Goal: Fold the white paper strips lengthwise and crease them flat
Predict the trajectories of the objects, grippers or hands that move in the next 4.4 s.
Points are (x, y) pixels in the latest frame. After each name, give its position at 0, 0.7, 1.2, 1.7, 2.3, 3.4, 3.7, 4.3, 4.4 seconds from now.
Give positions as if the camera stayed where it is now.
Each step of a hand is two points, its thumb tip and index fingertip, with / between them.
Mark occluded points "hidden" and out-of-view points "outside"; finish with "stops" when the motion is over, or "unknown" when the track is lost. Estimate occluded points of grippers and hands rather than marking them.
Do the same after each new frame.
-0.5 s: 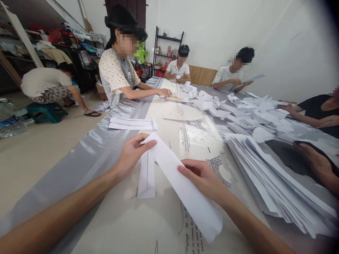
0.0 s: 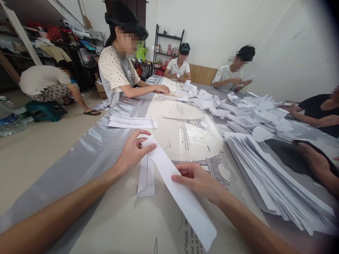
white paper strip: (176, 183) (180, 194) (184, 197) (185, 201) (171, 195) (176, 160) (174, 147) (177, 177) (177, 179)
left hand: (157, 144)/(151, 136) (162, 157)/(159, 160) (164, 161)/(164, 166) (164, 165)/(163, 170) (146, 177)/(145, 181) (152, 164)/(140, 171) (164, 157)/(154, 168) (161, 160)/(161, 151) (164, 166)/(164, 153)
right hand: (171, 177)/(168, 178) (172, 178)/(171, 183) (171, 174)/(174, 186) (169, 175)/(172, 183) (176, 186)/(177, 193) (211, 141)/(209, 147) (211, 136)/(203, 136) (178, 168)/(172, 158) (177, 169)/(171, 160)

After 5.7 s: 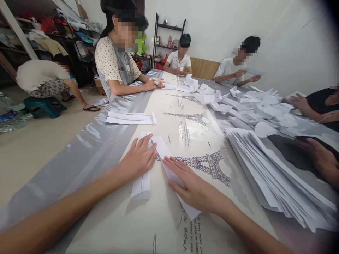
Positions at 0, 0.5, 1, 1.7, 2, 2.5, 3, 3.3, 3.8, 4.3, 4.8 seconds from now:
white paper strip: (173, 175) (170, 164) (170, 165) (171, 166) (172, 168) (173, 201) (172, 197) (172, 196) (173, 195) (182, 198) (194, 192)
left hand: (156, 152)/(157, 146) (156, 151)/(157, 147) (156, 152)/(151, 146) (156, 155)/(156, 144) (155, 154)/(155, 145) (162, 168)/(168, 163) (160, 157)/(162, 159) (160, 158)/(162, 159) (158, 157)/(162, 157) (160, 162)/(162, 161) (159, 168)/(159, 172)
right hand: (170, 183)/(162, 161) (183, 187)/(163, 166) (191, 191)/(164, 175) (181, 183)/(168, 171) (189, 191)/(184, 184) (172, 181)/(165, 173) (170, 183)/(162, 170) (170, 182)/(160, 166) (170, 182)/(159, 167) (171, 180)/(168, 165) (183, 172)/(175, 170)

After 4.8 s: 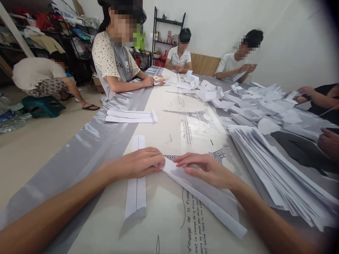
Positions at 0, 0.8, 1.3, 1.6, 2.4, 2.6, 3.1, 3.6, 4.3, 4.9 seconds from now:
white paper strip: (197, 192) (194, 143) (188, 184) (185, 181) (171, 172) (170, 170) (176, 171) (176, 172) (174, 175) (172, 173)
left hand: (161, 168)/(161, 171) (172, 158)/(168, 160) (166, 165)/(164, 163) (165, 166)/(171, 162) (165, 160)/(166, 156) (164, 158)/(162, 148) (163, 159)/(154, 155) (165, 163)/(163, 159) (166, 166)/(167, 170) (167, 169)/(170, 169)
right hand: (186, 171)/(177, 169) (213, 138)/(194, 136) (182, 174)/(171, 160) (181, 173)/(169, 161) (173, 174)/(166, 155) (169, 177)/(164, 156) (178, 169)/(172, 161) (179, 170)/(177, 165) (179, 172)/(173, 165) (182, 171)/(173, 163)

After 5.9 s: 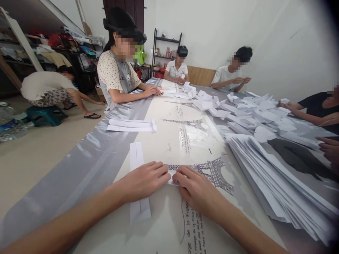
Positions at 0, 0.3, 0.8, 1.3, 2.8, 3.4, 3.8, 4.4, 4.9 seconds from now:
white paper strip: (171, 179) (172, 178) (168, 175) (167, 169) (167, 169) (151, 172) (152, 172) (139, 180) (143, 182)
left hand: (163, 177)/(163, 183) (163, 175)/(164, 179) (158, 173)/(147, 177) (155, 165)/(151, 168) (154, 162)/(156, 165) (162, 169)/(157, 176) (162, 168)/(151, 176) (166, 178)/(158, 187) (162, 178)/(151, 187)
right hand: (185, 184)/(177, 188) (182, 177)/(176, 182) (183, 173)/(178, 178) (185, 171)/(182, 173) (188, 167)/(185, 174) (182, 172)/(176, 176) (182, 170)/(179, 176) (175, 176)/(174, 186) (176, 181)/(175, 192)

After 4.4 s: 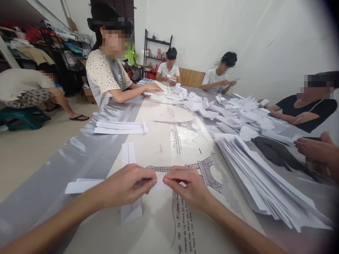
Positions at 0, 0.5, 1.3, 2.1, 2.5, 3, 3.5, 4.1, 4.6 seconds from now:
white paper strip: (127, 186) (132, 187) (152, 171) (157, 155) (157, 160) (159, 155) (149, 185) (151, 170) (148, 183)
left hand: (155, 181)/(147, 191) (152, 182)/(140, 192) (139, 170)/(123, 182) (126, 147)/(118, 158) (138, 164)/(143, 158) (137, 160)/(138, 159) (151, 186)/(140, 187) (132, 148)/(131, 143) (139, 152)/(136, 141)
right hand: (165, 178)/(163, 189) (166, 184)/(165, 195) (186, 165)/(192, 177) (190, 161)/(184, 156) (185, 159)/(180, 156) (190, 154)/(194, 164) (188, 153)/(187, 158) (183, 190)/(174, 181) (165, 229)/(161, 237)

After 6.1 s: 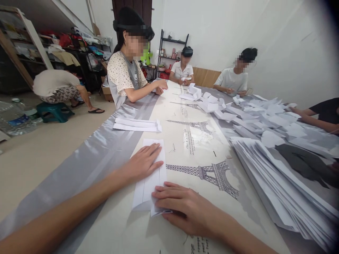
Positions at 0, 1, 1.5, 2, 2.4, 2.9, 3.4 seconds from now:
right hand: (164, 216)/(153, 209) (164, 215)/(153, 212) (163, 216)/(157, 216) (162, 212)/(158, 216) (159, 211)/(159, 212) (156, 205)/(156, 213) (156, 203)/(157, 203)

